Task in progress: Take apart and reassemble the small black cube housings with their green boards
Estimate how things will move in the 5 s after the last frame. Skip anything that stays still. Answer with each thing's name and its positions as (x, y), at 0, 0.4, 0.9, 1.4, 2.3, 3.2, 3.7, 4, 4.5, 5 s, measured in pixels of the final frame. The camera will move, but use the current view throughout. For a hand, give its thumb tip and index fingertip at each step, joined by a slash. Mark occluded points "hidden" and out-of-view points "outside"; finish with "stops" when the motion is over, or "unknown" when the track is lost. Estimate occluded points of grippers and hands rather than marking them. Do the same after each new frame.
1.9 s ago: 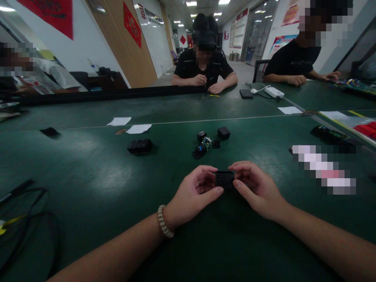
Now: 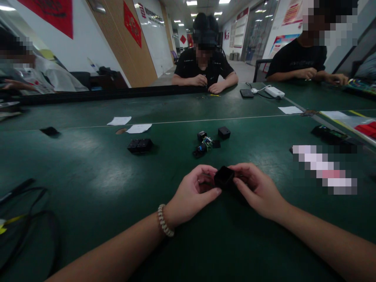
left hand: (222, 193)/(218, 174) (222, 191)/(218, 174) (221, 187)/(216, 175) (220, 186)/(217, 176) (215, 177)/(214, 173) (219, 182)/(215, 173) (217, 183)/(217, 174) (216, 181)/(216, 174) (218, 186)/(217, 173) (225, 203)/(224, 175)
right hand: (234, 181)/(229, 171) (233, 182)/(230, 174) (230, 191)/(227, 173) (230, 189)/(227, 175) (234, 184)/(228, 175) (233, 183)/(229, 170) (230, 191)/(226, 175) (234, 190)/(229, 182) (233, 190)/(228, 168) (229, 192)/(232, 181)

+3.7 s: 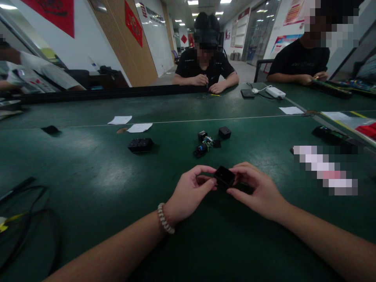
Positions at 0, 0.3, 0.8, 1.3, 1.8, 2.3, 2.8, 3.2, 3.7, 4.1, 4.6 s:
left hand: (218, 183)/(218, 173) (217, 181)/(217, 173) (219, 186)/(218, 173) (226, 202)/(225, 175) (220, 193)/(220, 175) (217, 190)/(220, 175) (219, 191)/(220, 172) (222, 195)/(222, 172) (223, 197)/(225, 174) (219, 198)/(224, 175) (219, 197)/(221, 175)
right hand: (231, 191)/(227, 175) (235, 189)/(230, 181) (234, 190)/(229, 167) (230, 192)/(233, 180) (232, 188)/(228, 173) (230, 189)/(224, 178) (227, 191)/(225, 174) (228, 191)/(225, 175) (231, 195)/(222, 176) (232, 195)/(225, 172) (232, 194)/(223, 173)

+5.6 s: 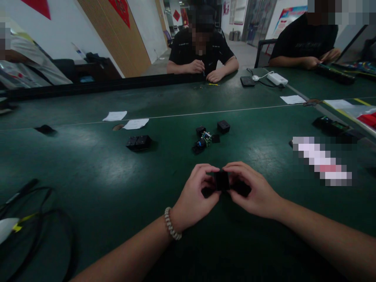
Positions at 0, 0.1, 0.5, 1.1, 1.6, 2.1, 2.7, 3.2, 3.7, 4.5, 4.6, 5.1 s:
black open cube housing: (222, 180) (220, 178) (222, 173) (220, 174) (221, 175) (221, 173) (221, 175) (221, 175) (222, 177) (222, 172) (223, 172) (223, 176)
left hand: (219, 193)/(220, 173) (219, 192)/(218, 169) (215, 181)/(212, 170) (217, 179)/(210, 167) (219, 180)/(213, 173) (218, 184)/(213, 174) (219, 184)/(214, 173) (218, 182)/(213, 173) (220, 190)/(213, 170) (219, 185)/(214, 169) (219, 184)/(214, 169) (218, 180)/(215, 170)
right hand: (232, 191)/(223, 173) (230, 190)/(224, 170) (233, 180)/(225, 167) (233, 180)/(229, 167) (231, 181)/(226, 168) (232, 183)/(227, 169) (231, 184)/(229, 177) (231, 183)/(230, 171) (230, 183)/(227, 168) stops

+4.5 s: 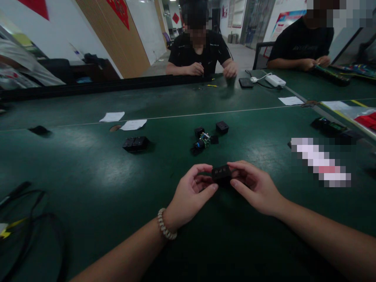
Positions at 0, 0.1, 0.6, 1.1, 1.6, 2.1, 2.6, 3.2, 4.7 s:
left hand: (218, 187)/(213, 170) (217, 186)/(213, 170) (217, 182)/(213, 172) (218, 187)/(213, 169) (218, 187)/(213, 170) (217, 185)/(215, 170) (215, 181)/(213, 173) (218, 186)/(214, 170) (222, 194)/(216, 169)
right hand: (232, 183)/(227, 166) (232, 182)/(226, 166) (231, 183)/(226, 168) (231, 185)/(227, 165) (232, 185)/(225, 171) (232, 185)/(226, 173) (230, 188)/(232, 186) (229, 190)/(226, 169) (229, 189)/(225, 175)

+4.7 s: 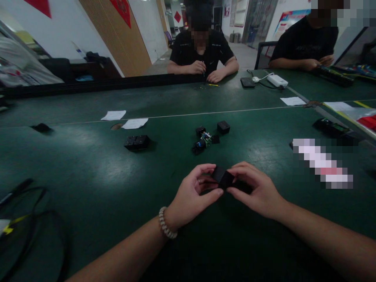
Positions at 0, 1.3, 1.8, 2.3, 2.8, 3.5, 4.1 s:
black open cube housing: (222, 177) (219, 181) (219, 181) (219, 184) (220, 184) (220, 184) (217, 181)
small green circuit board: (207, 137) (207, 137) (207, 137) (207, 137) (207, 137) (217, 132) (233, 150)
left hand: (223, 194)/(217, 169) (221, 194)/(218, 173) (222, 190)/(218, 175) (223, 192)/(218, 177) (223, 192)/(218, 178) (223, 193)/(218, 179) (221, 188)/(216, 174)
right hand: (230, 189)/(226, 174) (228, 191)/(226, 175) (231, 174)/(227, 169) (213, 146)/(212, 138) (207, 141)/(206, 136) (219, 134)/(220, 133) (237, 153)/(236, 142)

